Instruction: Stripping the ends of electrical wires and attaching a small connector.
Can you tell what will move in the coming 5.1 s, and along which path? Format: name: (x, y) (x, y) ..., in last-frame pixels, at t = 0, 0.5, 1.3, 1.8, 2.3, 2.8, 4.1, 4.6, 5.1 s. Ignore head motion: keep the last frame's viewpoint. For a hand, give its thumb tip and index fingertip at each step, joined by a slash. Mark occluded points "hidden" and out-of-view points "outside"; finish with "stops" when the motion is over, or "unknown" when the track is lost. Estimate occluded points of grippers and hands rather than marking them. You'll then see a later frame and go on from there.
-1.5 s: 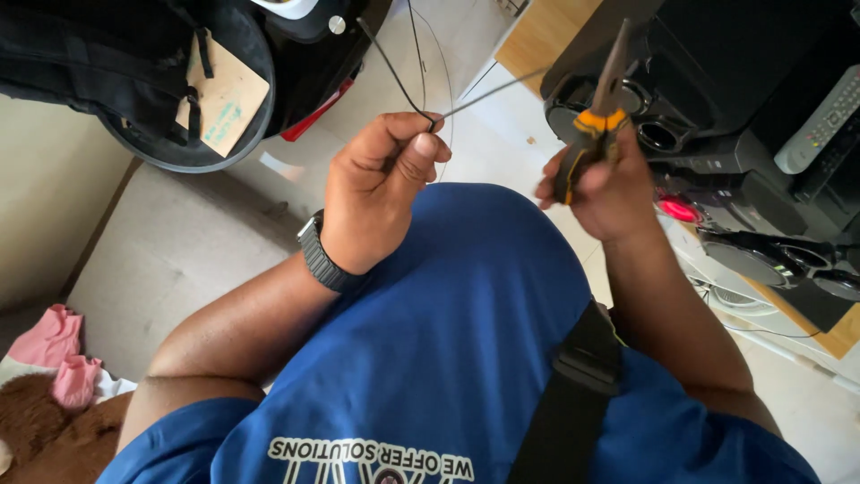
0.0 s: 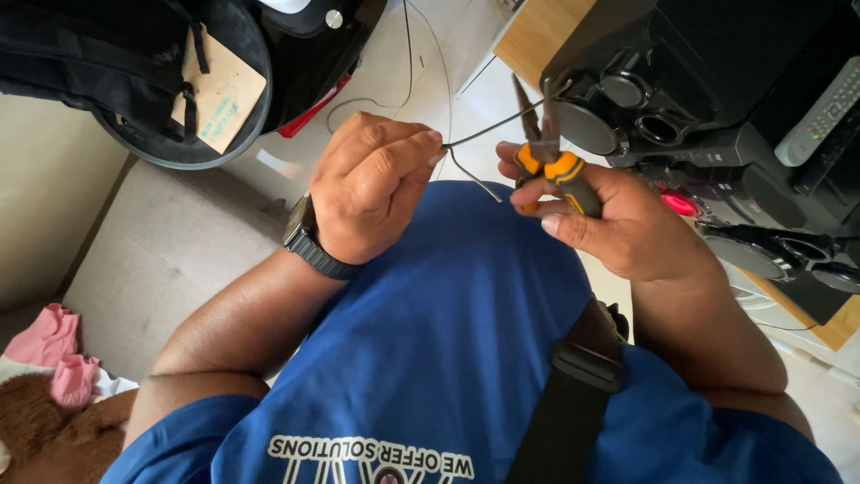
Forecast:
orange and black needle-nose pliers: (548, 159) (515, 186) (510, 203) (510, 202) (507, 198) (532, 151) (494, 197) stops
thin black cable: (443, 145) (460, 167) (473, 188) (474, 191) (471, 191) (439, 149) (456, 184) stops
left hand: (430, 145)/(434, 141) (447, 164)/(453, 155) (455, 192)/(466, 184) (457, 194)/(465, 185) (452, 186)/(460, 184) (433, 155)/(426, 145) (451, 183)/(440, 170) (459, 187)/(446, 176) (459, 193)/(445, 185)
right hand: (547, 221)/(524, 201) (522, 233)/(493, 164) (514, 247)/(484, 183) (515, 241)/(492, 220) (523, 232)/(494, 209) (538, 211)/(509, 187) (514, 246)/(469, 189) (509, 234)/(470, 196) (512, 232)/(475, 200)

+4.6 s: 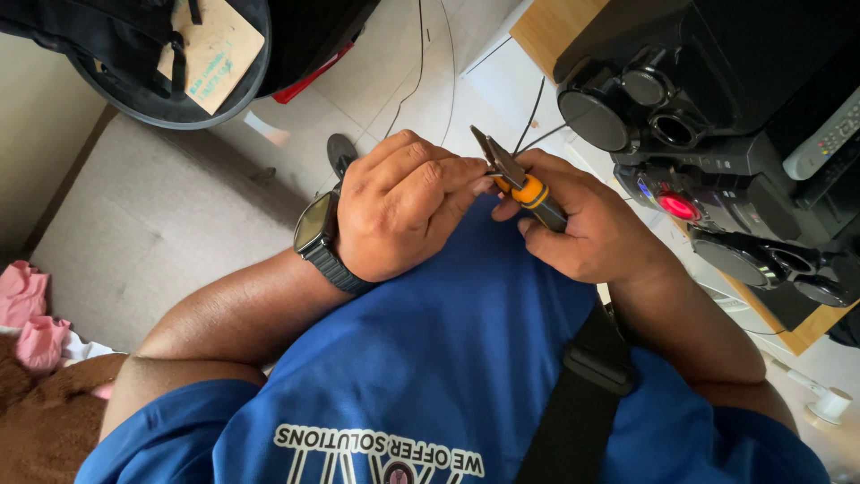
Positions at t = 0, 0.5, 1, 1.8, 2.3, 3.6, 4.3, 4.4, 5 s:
orange and black needle-nose pliers: (521, 186) (521, 187) (516, 180) (710, 67) (726, 67) (649, 22) stops
thin black cable: (490, 172) (491, 176) (490, 180) (452, 158) (460, 140) (502, 187) (422, 177) (411, 189) (422, 189)
left hand: (486, 178)/(475, 166) (485, 184)/(473, 175) (486, 186)/(476, 175) (472, 158)/(468, 149) (480, 142)/(478, 133) (390, 208)/(392, 199) (378, 217)/(381, 203) (388, 214)/(392, 206) (388, 214)/(399, 197)
right hand: (526, 229)/(490, 187) (529, 227)/(494, 191) (525, 212)/(506, 190) (687, 81)/(735, 64) (695, 76)/(748, 55) (496, 199)/(499, 180) (434, 187)/(433, 182) (421, 191)/(417, 188) (427, 191)/(428, 190)

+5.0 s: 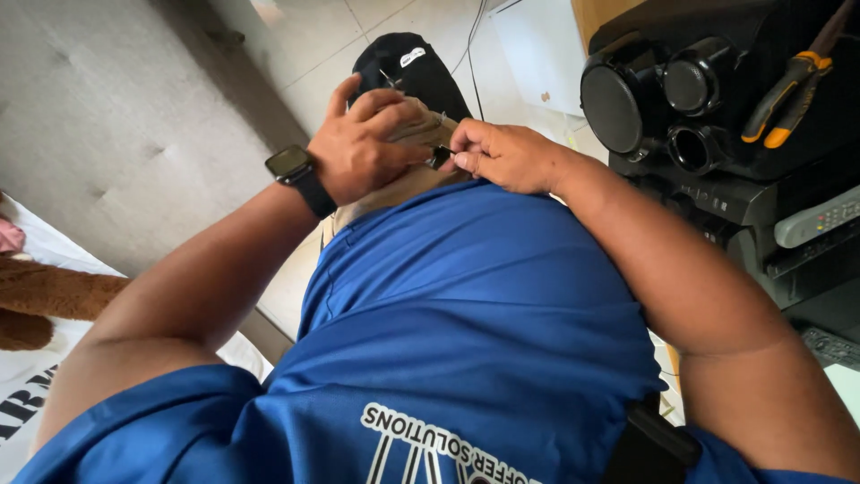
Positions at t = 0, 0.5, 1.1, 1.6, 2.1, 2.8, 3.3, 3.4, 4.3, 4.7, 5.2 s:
thin black cable: (451, 153) (449, 156) (498, 98) (579, 157) (621, 166) (646, 141) (653, 174) (658, 164) (597, 189) (752, 200) (789, 248)
small clear plastic packet: hidden hidden (468, 172) (550, 208) (554, 214) (581, 194) (576, 157) (579, 154) (515, 29) (720, 175) (799, 227)
green and orange connector: hidden hidden (471, 176) (563, 223) (573, 232) (595, 210) (592, 175) (601, 170) (539, 63) (701, 212) (776, 246)
left hand: (406, 169)/(425, 154) (392, 170)/(398, 166) (465, 130)/(463, 122) (567, 175)/(566, 158) (595, 180)/(592, 166) (616, 159)/(616, 144) (558, 51)/(563, 66) (579, 87)/(591, 45) outside (731, 172)/(768, 142) (784, 239)/(784, 215)
right hand: (457, 158)/(456, 156) (458, 161)/(456, 160) (507, 121)/(502, 110) (568, 179)/(585, 159) (585, 186)/(606, 165) (610, 144)/(624, 132) (593, 137)/(630, 150) (594, 134)/(624, 141) (613, 203)/(629, 197) (722, 203)/(738, 195) (769, 251)/(787, 263)

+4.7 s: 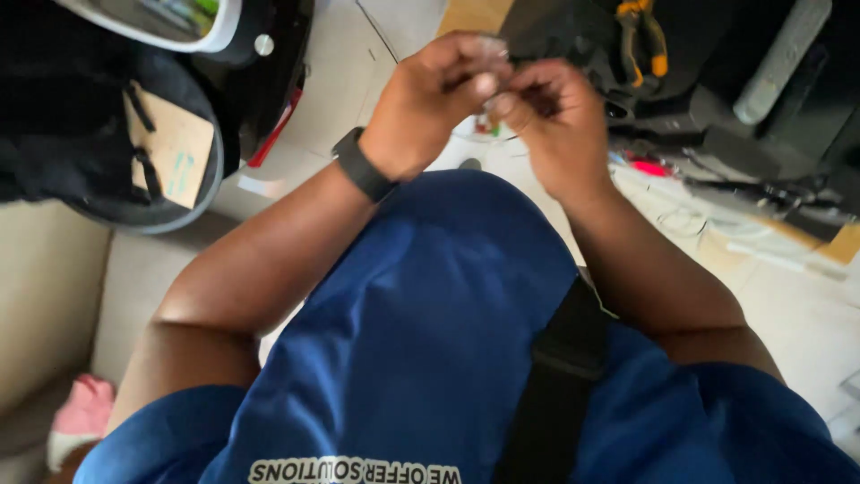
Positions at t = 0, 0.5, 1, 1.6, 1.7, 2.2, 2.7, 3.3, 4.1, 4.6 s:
thin black cable: (517, 86) (620, 81) (607, 100) (594, 119) (597, 118) (601, 119) (605, 121) (615, 128) (611, 118) (638, 140)
small clear plastic packet: (489, 89) (636, 61) (641, 36) (649, 34) (648, 32) (639, 24) (620, 22) (654, 24) (647, 32) (707, 52)
green and orange connector: (490, 121) (627, 89) (635, 64) (648, 61) (655, 58) (671, 48) (698, 29) (745, 21) stops
small orange connector clip: hidden hidden hidden hidden hidden hidden hidden hidden (596, 74) (687, 88)
left hand: (490, 82)/(495, 47) (599, 81)/(601, 62) (594, 51)/(592, 45) (609, 44)/(605, 36) (611, 41)/(606, 32) (603, 51)/(606, 14) (590, 51)/(594, 17) (594, 70)/(622, 9) (592, 69)/(594, 12) (641, 58)/(659, 50)
right hand: (498, 105)/(511, 90) (609, 95)/(633, 91) (616, 68)/(616, 56) (625, 56)/(622, 55) (630, 54)/(628, 53) (646, 50)/(661, 30) (673, 41)/(684, 47) (624, 71)/(628, 50) (604, 83)/(611, 66) (685, 97)/(685, 91)

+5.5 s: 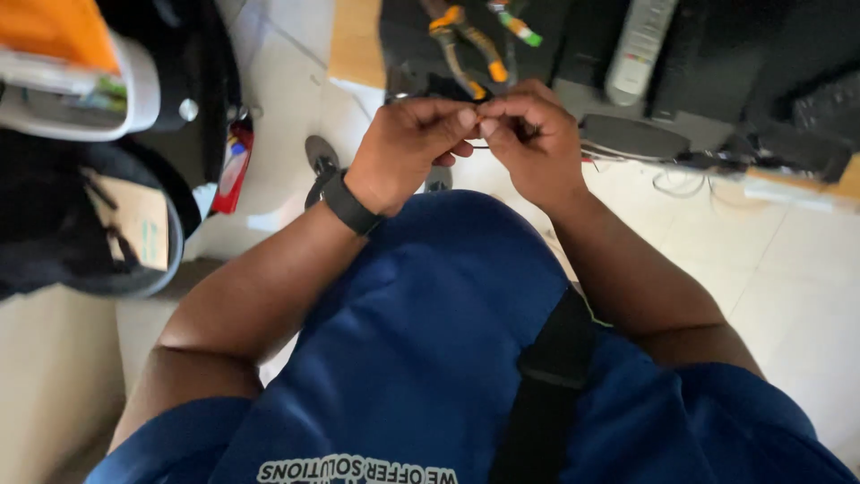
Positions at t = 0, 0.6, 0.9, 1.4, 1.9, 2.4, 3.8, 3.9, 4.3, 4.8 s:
thin black cable: (481, 147) (343, 146) (280, 172) (211, 175) (199, 189) (223, 205) (251, 241) (251, 243) (257, 252) (260, 259)
small orange connector clip: (445, 135) (349, 185) (291, 193) (239, 185) (227, 199) (236, 228) (268, 229) (272, 234) (266, 246) (272, 253)
left hand: (469, 114)/(481, 117) (344, 191)/(344, 181) (290, 200)/(284, 191) (243, 201)/(233, 189) (229, 217)/(227, 207) (243, 235)/(240, 217) (253, 257)/(245, 253) (254, 261)/(247, 256) (262, 271)/(251, 267) (265, 280)/(257, 272)
right hand: (489, 122)/(488, 115) (362, 157)/(336, 132) (309, 194)/(323, 159) (255, 223)/(247, 183) (171, 256)/(115, 204) (230, 229)/(221, 224) (269, 231)/(266, 212) (273, 237)/(279, 222) (273, 251)/(263, 231) (275, 264)/(267, 238)

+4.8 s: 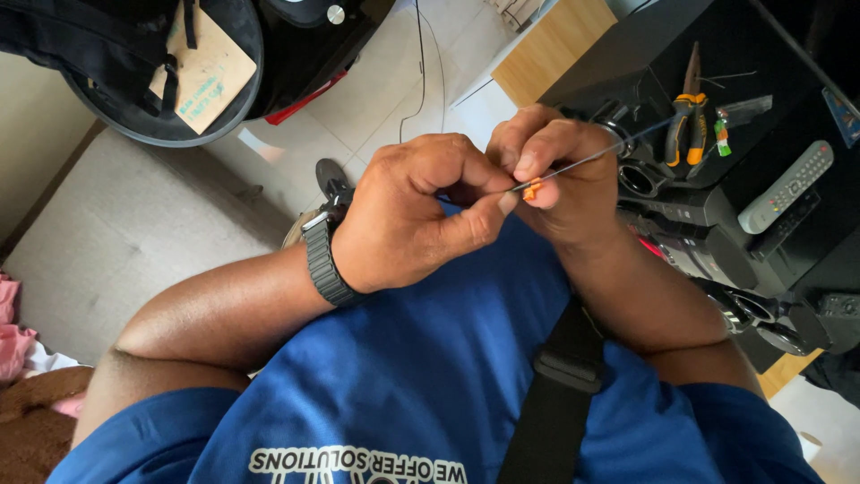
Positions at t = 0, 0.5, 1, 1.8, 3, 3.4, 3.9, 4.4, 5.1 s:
thin black cable: (517, 187) (517, 198) (517, 204) (512, 213) (495, 201) (515, 211) (512, 211) (509, 224) (496, 231)
small orange connector clip: (532, 190) (527, 200) (531, 203) (533, 220) (538, 209) (539, 218) (529, 219) (526, 233) (512, 241)
left hand: (507, 208)/(497, 195) (504, 210)/(500, 215) (508, 216)/(502, 216) (501, 199)/(482, 212) (473, 195)/(475, 195) (504, 213)/(497, 203) (495, 214)/(496, 205) (487, 232)/(493, 217) (478, 240)/(486, 230)
right hand: (540, 202)/(528, 172) (530, 209)/(521, 189) (525, 210)/(525, 194) (513, 205)/(529, 201) (528, 211)/(535, 190) (525, 226)/(534, 198) (511, 217)/(530, 195) (498, 229)/(526, 206) (486, 241)/(509, 224)

